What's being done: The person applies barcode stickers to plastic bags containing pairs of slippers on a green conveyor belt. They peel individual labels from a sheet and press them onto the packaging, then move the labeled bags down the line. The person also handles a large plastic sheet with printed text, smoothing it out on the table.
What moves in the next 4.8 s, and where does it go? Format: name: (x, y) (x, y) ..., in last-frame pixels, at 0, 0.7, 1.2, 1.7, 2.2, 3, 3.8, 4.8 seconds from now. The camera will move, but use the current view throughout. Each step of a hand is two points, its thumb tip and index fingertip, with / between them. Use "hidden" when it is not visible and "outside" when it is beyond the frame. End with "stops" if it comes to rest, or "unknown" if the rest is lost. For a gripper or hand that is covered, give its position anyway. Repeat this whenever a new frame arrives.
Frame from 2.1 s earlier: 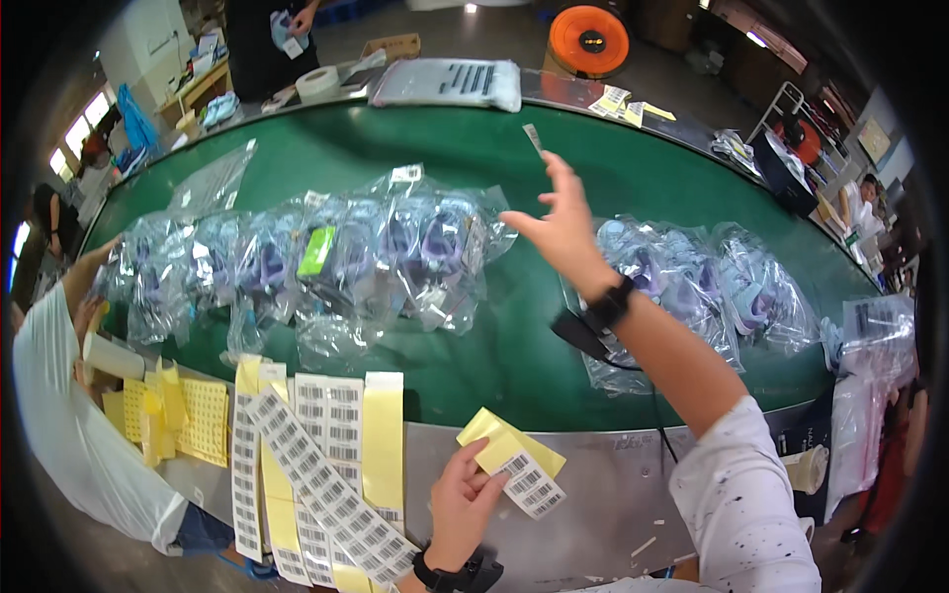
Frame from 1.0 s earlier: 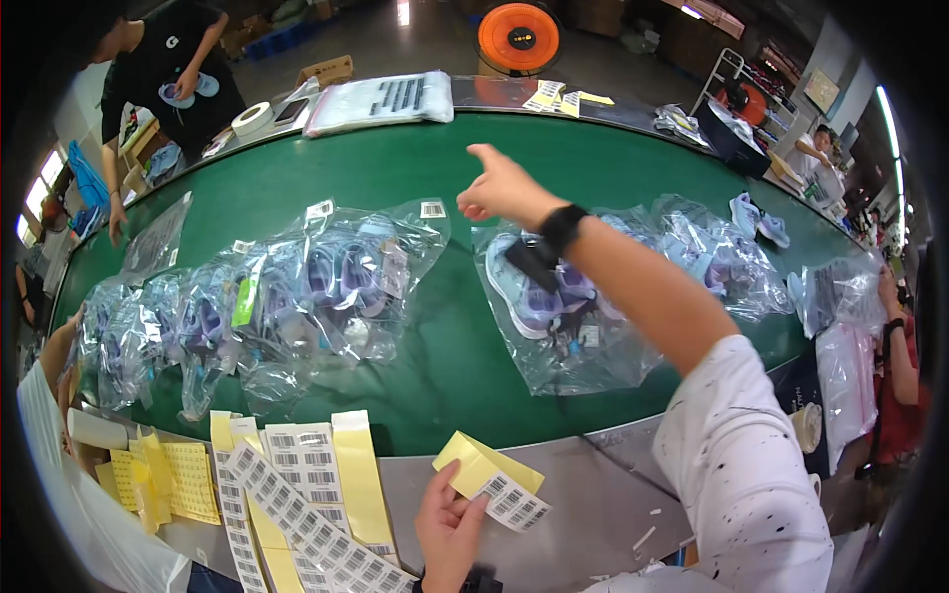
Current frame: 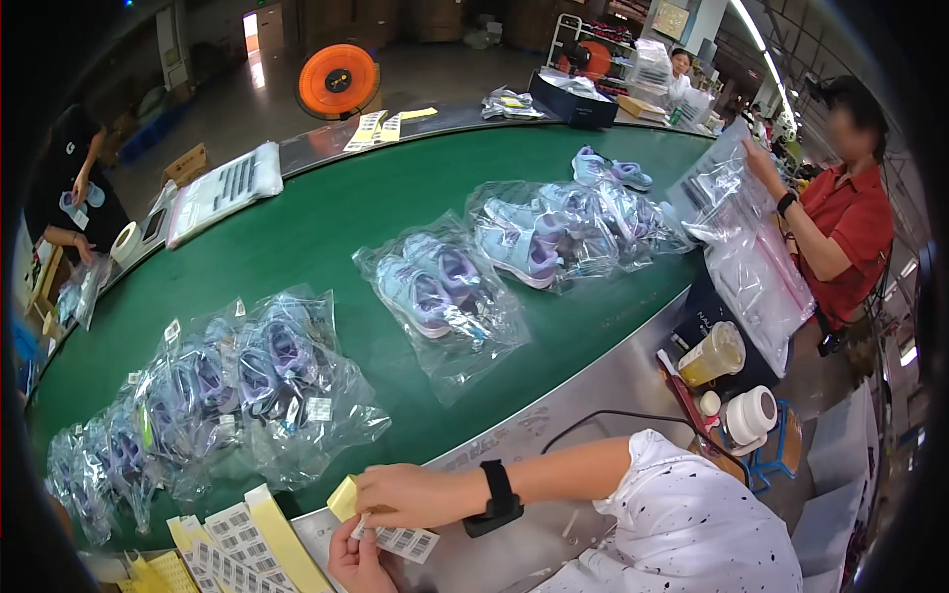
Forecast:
yellow barcode label backing strip: (371, 522) (381, 509) (371, 495) (370, 497) (366, 497) (369, 496) (369, 491) (374, 484)
bagged pair of blue slippers: (437, 296) (437, 296) (437, 296) (437, 296) (437, 296) (437, 296) (341, 336) hidden
white barcode sticker: hidden (351, 503) (329, 249) (325, 279) (325, 298) (300, 303) (306, 287) (306, 287)
white barcode sticker: (423, 546) (430, 537) (423, 530) (423, 532) (421, 532) (425, 533) (417, 527) hidden
left hand: (366, 532)/(354, 516) (390, 529)/(361, 508) (390, 525)/(361, 503) (391, 525)/(362, 503) (391, 523)/(362, 502) (394, 526)/(364, 504) (390, 523)/(374, 504) (399, 520)/(380, 500)
right hand: (368, 523)/(371, 515) (362, 477)/(356, 463) (319, 291)/(332, 255) (326, 273)/(333, 271) (324, 292)/(331, 289) (303, 297)/(304, 296) (397, 325)/(397, 274) (407, 514)/(411, 506)

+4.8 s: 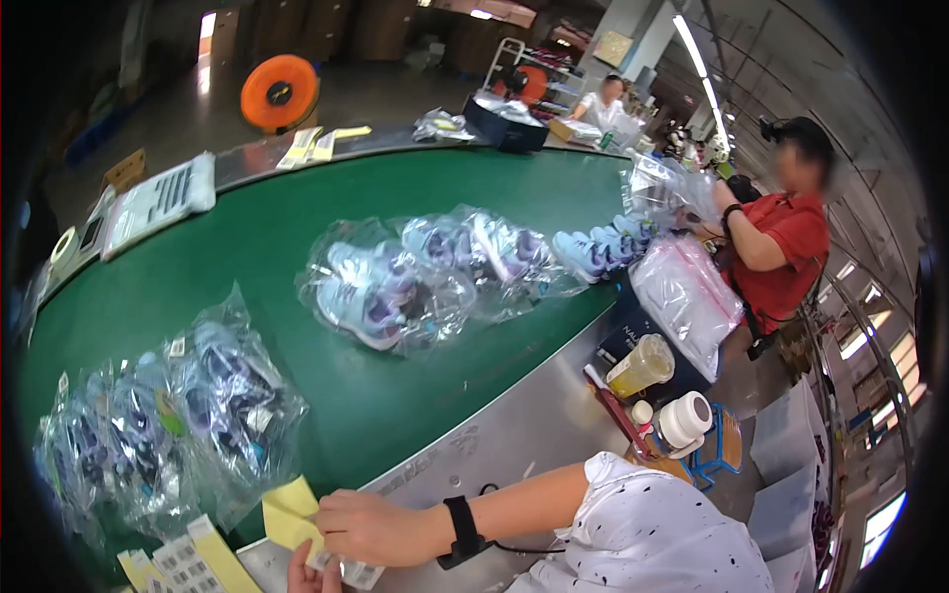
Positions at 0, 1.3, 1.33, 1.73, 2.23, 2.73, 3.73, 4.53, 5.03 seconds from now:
bagged pair of blue slippers: (378, 294) (378, 294) (378, 294) (343, 304) (250, 368) stops
bagged pair of blue slippers: (445, 252) (445, 252) (445, 252) (445, 252) (445, 252) (445, 252) (445, 252) (445, 252) (379, 279)
white barcode sticker: hidden (215, 303) (216, 302) (193, 321) stops
white barcode sticker: hidden hidden hidden hidden hidden (345, 560) (303, 317) (287, 277) (254, 286)
white barcode sticker: hidden (330, 553) (331, 554) (345, 563) (363, 558) (356, 579) (368, 552) (381, 534) (367, 541)
left hand: (333, 562)/(310, 542) (345, 556)/(312, 533) (346, 557)/(311, 533) (351, 551)/(306, 526) (347, 556)/(324, 535) (351, 548)/(340, 534) (362, 562)/(323, 544) (367, 553)/(334, 535) (346, 552)/(328, 538)
right hand: (339, 556)/(341, 547) (243, 284)/(245, 283) (244, 286)/(246, 285) (328, 260)/(317, 238) (309, 394)/(285, 351) (374, 533)/(363, 528) (328, 318)/(326, 321) (293, 277)/(310, 244) (374, 302)/(372, 274)

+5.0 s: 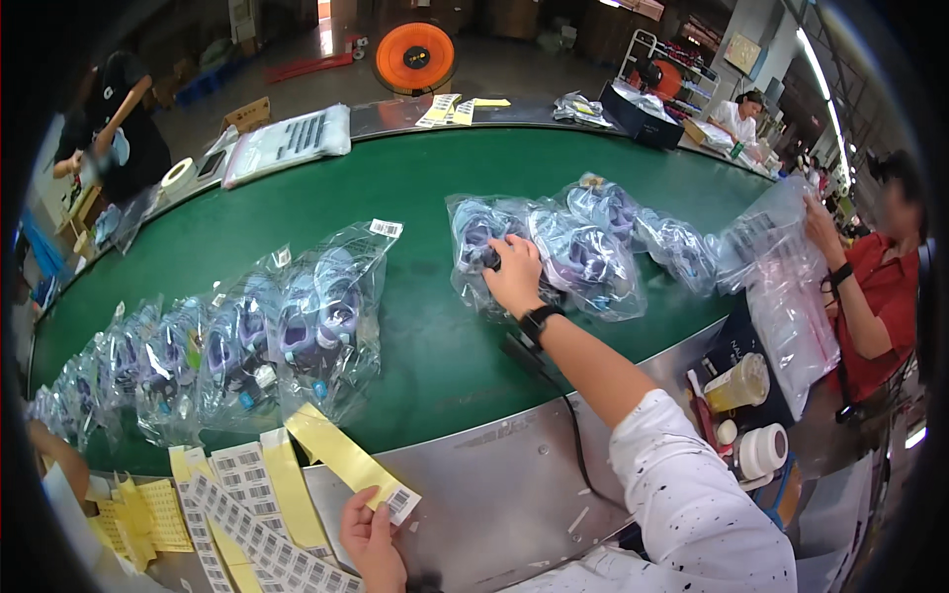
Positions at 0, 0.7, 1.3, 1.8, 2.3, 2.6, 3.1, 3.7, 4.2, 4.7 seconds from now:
yellow barcode label backing strip: (344, 457) (355, 454) (359, 457) (352, 452) (349, 460) (355, 464) (372, 447) (383, 462) hidden hidden
bagged pair of blue slippers: (491, 245) (372, 306) stops
white barcode sticker: (400, 504) (408, 499) (407, 498) (414, 322) (422, 238) (412, 247) stops
left hand: (382, 508)/(370, 489) (393, 504)/(388, 486) (404, 507)/(401, 488) (401, 505)/(377, 475) (409, 515)/(392, 492) (414, 520)/(395, 498) (415, 496)/(403, 473) (438, 495)/(434, 474) (433, 527)/(426, 514) (424, 516)/(411, 499)
right hand: (488, 270)/(490, 241) (423, 484)/(413, 471) (434, 492)/(425, 483) (443, 433)/(440, 428) (427, 231)/(434, 231) (414, 243)/(426, 245) (480, 410)/(508, 417) (595, 529)/(585, 532) (577, 530)/(572, 531) (580, 514)/(575, 511)

